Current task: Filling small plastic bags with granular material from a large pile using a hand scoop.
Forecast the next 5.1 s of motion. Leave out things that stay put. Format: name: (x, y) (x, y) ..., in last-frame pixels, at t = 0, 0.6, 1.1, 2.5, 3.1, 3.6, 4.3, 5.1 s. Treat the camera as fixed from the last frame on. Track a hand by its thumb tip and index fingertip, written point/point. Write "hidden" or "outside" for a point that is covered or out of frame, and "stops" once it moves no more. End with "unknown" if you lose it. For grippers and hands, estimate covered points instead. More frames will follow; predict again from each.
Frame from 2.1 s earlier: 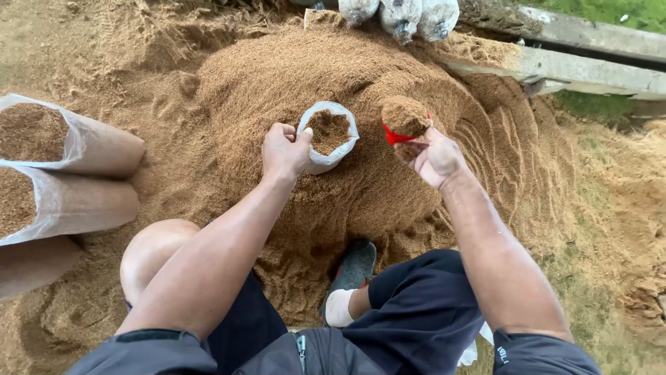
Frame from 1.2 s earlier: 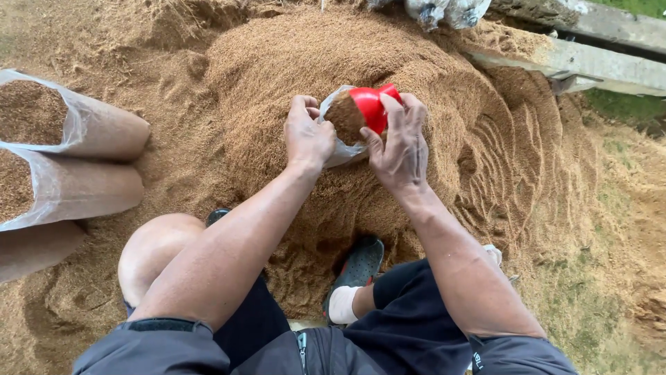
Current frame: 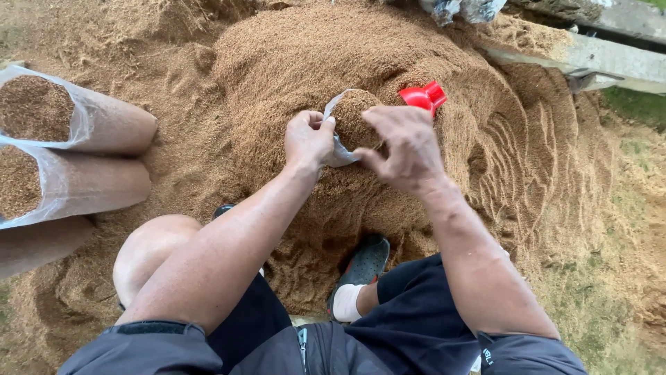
left hand: (338, 125)/(332, 124) (333, 128)/(323, 121) (327, 119)/(324, 109) (340, 121)/(326, 110) (333, 128)/(331, 116) (343, 128)/(336, 124) (330, 118)/(336, 110) (325, 116)/(330, 105)
right hand: (350, 153)/(364, 117) (350, 163)/(353, 137) (352, 159)/(350, 156) (365, 157)/(364, 135) (361, 176)/(352, 134) (356, 144)/(362, 145) (358, 152)/(361, 144) (361, 164)/(353, 120)

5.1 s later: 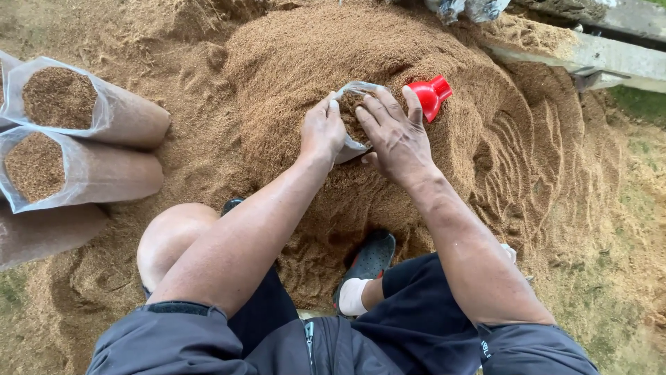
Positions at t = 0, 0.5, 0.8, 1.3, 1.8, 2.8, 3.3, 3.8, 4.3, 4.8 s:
red plastic funnel-shaped scoop: (430, 96) (430, 96) (430, 96) (430, 96) (437, 90) (450, 175) (451, 134) (410, 96) (390, 88) (429, 94)
left hand: (334, 107)/(339, 97) (341, 125)/(339, 123) (334, 117)/(336, 111) (337, 115)/(337, 105) (340, 114)/(338, 103) (337, 107)/(333, 93) (341, 99)/(340, 87) (349, 95)/(345, 84) (340, 100)/(334, 86) (339, 101)/(339, 87)
right hand: (370, 155)/(362, 112) (362, 137)/(361, 139) (362, 152)/(351, 125) (361, 124)/(372, 112) (426, 102)/(448, 76) (465, 163)/(459, 167) (468, 127)/(452, 124) (427, 93)/(424, 82) (387, 99)/(408, 69) (422, 108)/(439, 88)

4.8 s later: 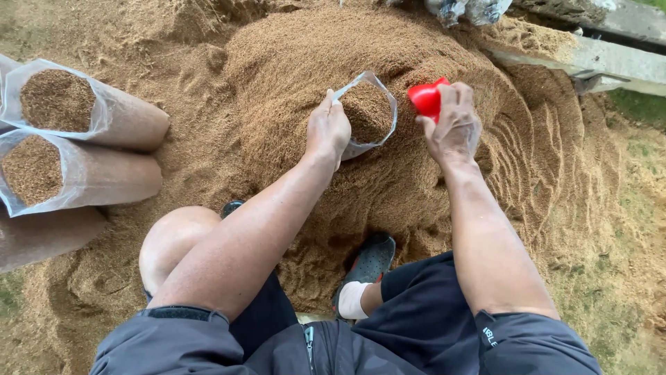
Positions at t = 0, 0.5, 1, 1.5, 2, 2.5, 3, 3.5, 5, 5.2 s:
clear plastic bag of sawdust: (363, 114) (365, 113) (361, 115) (361, 117) (358, 118) (356, 109) (360, 117) (355, 118) (354, 117) (350, 117)
left hand: (339, 105)/(338, 91) (340, 104)/(340, 94) (335, 99)/(337, 91) (338, 101)/(342, 94) (330, 103)/(325, 90) (336, 121)/(335, 114) (331, 108)/(329, 99) (351, 120)/(324, 104) (327, 112)/(327, 102) (341, 124)/(323, 112)
right hand: (421, 111)/(439, 91) (349, 166)/(355, 124) (368, 141)/(369, 139) (357, 159)/(350, 121) (362, 162)/(356, 119) (363, 135)/(363, 126) (359, 147)/(359, 146) (366, 167)/(353, 112) (357, 154)/(344, 111) (368, 137)/(363, 133)

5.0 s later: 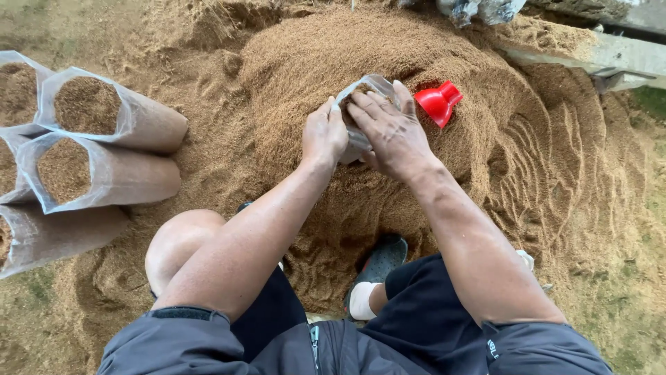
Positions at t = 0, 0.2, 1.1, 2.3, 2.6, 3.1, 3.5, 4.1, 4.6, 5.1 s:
red plastic funnel-shaped scoop: (438, 103) (438, 103) (438, 103) (510, 117) (502, 173) (469, 176) (478, 161) (460, 111) (401, 97) (411, 83)
left hand: (337, 111)/(337, 101) (351, 123)/(334, 111) (336, 120)/(334, 106) (339, 116)/(334, 100) (334, 114)/(333, 100) (333, 113)/(331, 100) (336, 109)/(333, 96) (349, 110)/(343, 96) stops
right hand: (366, 153)/(354, 110) (378, 135)/(373, 132) (372, 168)/(362, 110) (503, 127)/(523, 111) (490, 178)/(511, 175) (475, 166)/(478, 166) (489, 154)/(481, 151) (478, 109)/(465, 101) (389, 116)/(414, 81) (396, 109)/(424, 78)

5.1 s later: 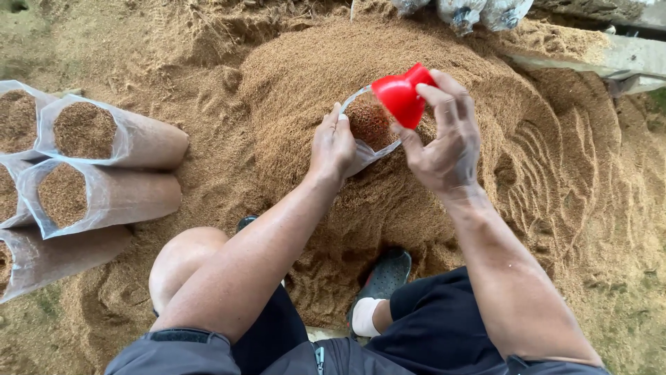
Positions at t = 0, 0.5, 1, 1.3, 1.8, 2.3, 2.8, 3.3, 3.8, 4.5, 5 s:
red plastic funnel-shaped scoop: (403, 94) (435, 110) stops
clear plastic bag of sawdust: (369, 127) (374, 121) (367, 119) (360, 122) (355, 122) (359, 124) (356, 134) (365, 132) (364, 129) stops
left hand: (347, 120)/(343, 105) (348, 112)/(346, 98) (343, 112)/(343, 103) (336, 114)/(339, 107) (323, 111)/(324, 100) (333, 126)/(337, 118) (335, 115)/(339, 101) (334, 115)/(336, 101) (356, 137)/(337, 113) (358, 148)/(338, 121) (355, 145)/(339, 116)
right hand: (389, 120)/(416, 88) (426, 128)/(447, 98) (352, 175)/(351, 132) (350, 153)/(357, 108) (361, 131)/(368, 139) (363, 166)/(351, 138) (358, 186)/(345, 133) (351, 173)/(343, 150) (355, 183)/(346, 131) (365, 164)/(355, 129) (372, 170)/(359, 114)

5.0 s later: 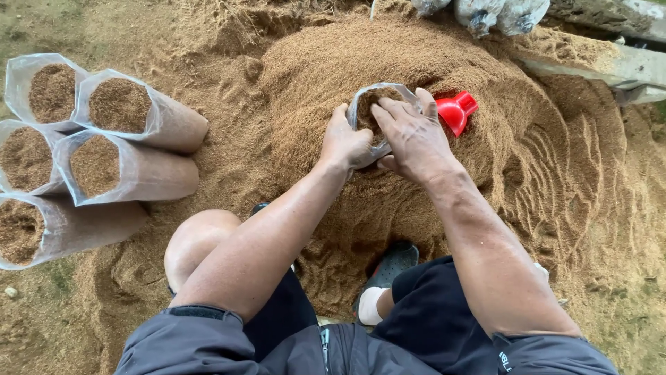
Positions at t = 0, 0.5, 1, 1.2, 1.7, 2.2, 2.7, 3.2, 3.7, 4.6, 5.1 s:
red plastic funnel-shaped scoop: (455, 110) (455, 110) (465, 99) (504, 105) (499, 174) (494, 157) (493, 130) (462, 95) (407, 90) (450, 107) (454, 107)
clear plastic bag of sawdust: (381, 120) (383, 120) (383, 116) (381, 116) (383, 121) (386, 116) (388, 113) (395, 110) (390, 117) (391, 117) (381, 118)
left hand: (369, 138)/(354, 109) (370, 136)/(362, 111) (369, 133)/(357, 103) (367, 134)/(358, 101) (369, 142)/(352, 105) (375, 138)/(355, 95) (362, 109)/(350, 89) (373, 106)/(358, 86) (367, 102)/(353, 85) (364, 101)/(365, 86) (355, 95)/(357, 80)
right hand: (385, 163)/(375, 107) (431, 102)/(456, 75) (451, 111)/(474, 98) (491, 109)/(530, 88) (483, 178)/(504, 174) (498, 156)/(502, 152) (503, 134)/(495, 125) (469, 109)/(460, 89) (413, 109)/(421, 75) (441, 106)/(453, 84) (367, 165)/(374, 111)

